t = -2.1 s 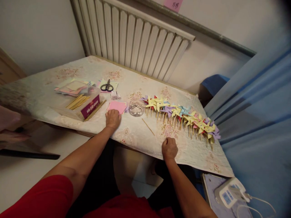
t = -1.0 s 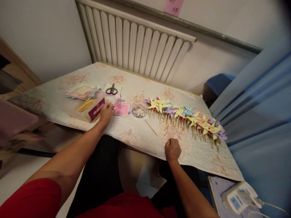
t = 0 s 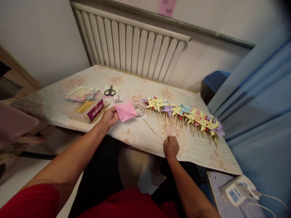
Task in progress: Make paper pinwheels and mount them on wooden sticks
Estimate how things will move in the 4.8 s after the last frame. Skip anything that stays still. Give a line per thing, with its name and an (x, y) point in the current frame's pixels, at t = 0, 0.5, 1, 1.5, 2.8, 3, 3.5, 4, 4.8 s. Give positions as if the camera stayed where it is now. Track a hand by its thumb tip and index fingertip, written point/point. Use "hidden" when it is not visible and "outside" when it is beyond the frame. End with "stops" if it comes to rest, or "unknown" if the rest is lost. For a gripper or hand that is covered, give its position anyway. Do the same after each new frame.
pink paper square with diagonal cuts: (126, 111) (140, 129) (140, 130) (138, 130) (139, 129) (139, 129) (140, 129) (140, 129) (137, 128)
left hand: (119, 108)/(121, 106) (139, 130)/(139, 132) (142, 140)/(142, 129) (140, 144)/(142, 133) (146, 137)/(142, 127) unknown

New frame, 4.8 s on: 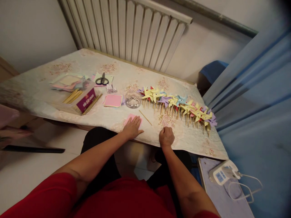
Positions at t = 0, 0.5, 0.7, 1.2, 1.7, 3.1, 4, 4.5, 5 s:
pink paper square with diagonal cuts: (133, 120) (133, 120) (131, 120) (131, 120) (131, 120) (134, 122) (142, 111) (143, 108) (144, 110)
left hand: (143, 130)/(141, 120) (142, 130)/(140, 119) (143, 133)/(142, 121) (144, 132)/(143, 121) (144, 132)/(143, 121) (131, 119)/(128, 116) (141, 109)/(141, 109) (140, 107)/(141, 106) (142, 108)/(144, 108)
right hand: (165, 129)/(163, 129) (165, 129)/(164, 129) (165, 129)/(164, 129) (165, 129)/(163, 129) (165, 129)/(164, 129) (165, 129)/(164, 129) (165, 129)/(163, 129) (166, 129)/(164, 128) (153, 115)/(153, 117)

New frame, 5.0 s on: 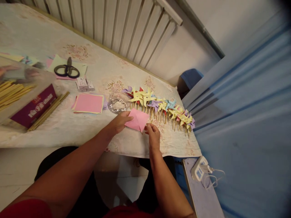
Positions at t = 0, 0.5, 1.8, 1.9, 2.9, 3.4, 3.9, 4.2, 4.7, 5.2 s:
pink paper square with diagonal cuts: (137, 120) (139, 122) (145, 125) (144, 124) (140, 122) stops
left hand: (136, 118)/(137, 116) (137, 121)/(136, 121) (142, 130)/(145, 119) (136, 117)/(139, 111) (139, 120)/(141, 118) (139, 122)/(140, 119) (139, 121)/(139, 117) (138, 122)/(139, 118) (139, 123)/(140, 121) (140, 124)/(140, 123)
right hand: (148, 125)/(146, 126) (142, 124)/(142, 125) (148, 125)/(148, 121) (148, 124)/(148, 121) (145, 122)/(145, 119) (148, 123)/(149, 119) (145, 132)/(144, 128) (141, 134)/(140, 128) (142, 132)/(140, 128) (143, 129)/(140, 129)

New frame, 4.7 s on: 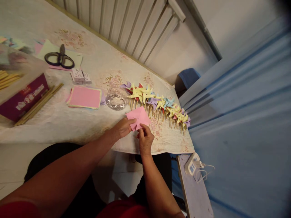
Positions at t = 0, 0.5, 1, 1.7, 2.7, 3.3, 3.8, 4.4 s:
pink paper square with diagonal cuts: (138, 118) (139, 119) (139, 120) (139, 120) (139, 120) (141, 130) (141, 129) (140, 122)
left hand: (139, 121)/(140, 118) (140, 121)/(140, 120) (140, 123)/(141, 120) (143, 124)/(141, 125) (138, 126)/(136, 125) (138, 133)/(138, 132) (139, 131)/(142, 129) (141, 123)/(141, 123)
right hand: (141, 129)/(139, 125) (142, 126)/(139, 126) (142, 125)/(139, 127) (141, 125)/(139, 127) (140, 125)/(138, 128) (142, 126)/(143, 125) (142, 129)/(143, 130) (141, 123)/(141, 121)

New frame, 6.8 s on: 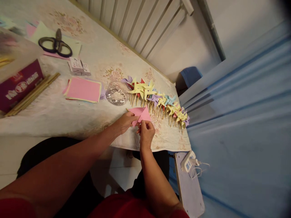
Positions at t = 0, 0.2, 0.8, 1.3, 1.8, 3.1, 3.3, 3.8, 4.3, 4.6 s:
pink paper square with diagonal cuts: (140, 116) (141, 116) (140, 116) (140, 118) (142, 124) (142, 118) (142, 118) stops
left hand: (142, 119)/(142, 118) (141, 119)/(141, 118) (141, 119)/(139, 121) (140, 120)/(140, 121) (141, 127)/(138, 127) (142, 118)/(138, 120) (141, 118)/(138, 119) (140, 116)/(139, 116) (140, 117)/(138, 117) (139, 117)/(137, 118)
right hand: (143, 121)/(141, 123) (142, 121)/(141, 123) (141, 121)/(140, 124) (153, 121)/(154, 121) (141, 124)/(142, 123) (142, 118)/(142, 116) (141, 117)/(142, 115) (143, 119)/(143, 120) (150, 126)/(151, 123) (149, 127)/(151, 122)

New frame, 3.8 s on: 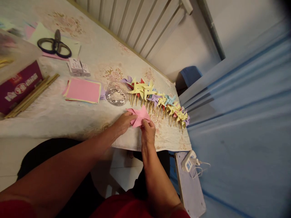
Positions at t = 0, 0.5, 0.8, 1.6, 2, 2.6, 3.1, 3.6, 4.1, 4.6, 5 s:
left hand: (140, 116)/(139, 116) (140, 117)/(138, 117) (139, 118)/(137, 119) (140, 119)/(139, 119) (141, 120)/(141, 120) (141, 123)/(139, 122) (141, 122)/(141, 123) (141, 123)/(138, 123) (142, 124)/(141, 124) (140, 124)/(137, 124) (140, 123)/(136, 123)
right hand: (144, 120)/(144, 120) (151, 126)/(152, 123) (149, 127)/(151, 122) (147, 128)/(147, 122) (150, 128)/(148, 124) (149, 128)/(145, 125) (149, 128)/(146, 126) (146, 129)/(142, 128) (145, 126)/(142, 126) (144, 125)/(142, 127) (144, 125)/(144, 128)

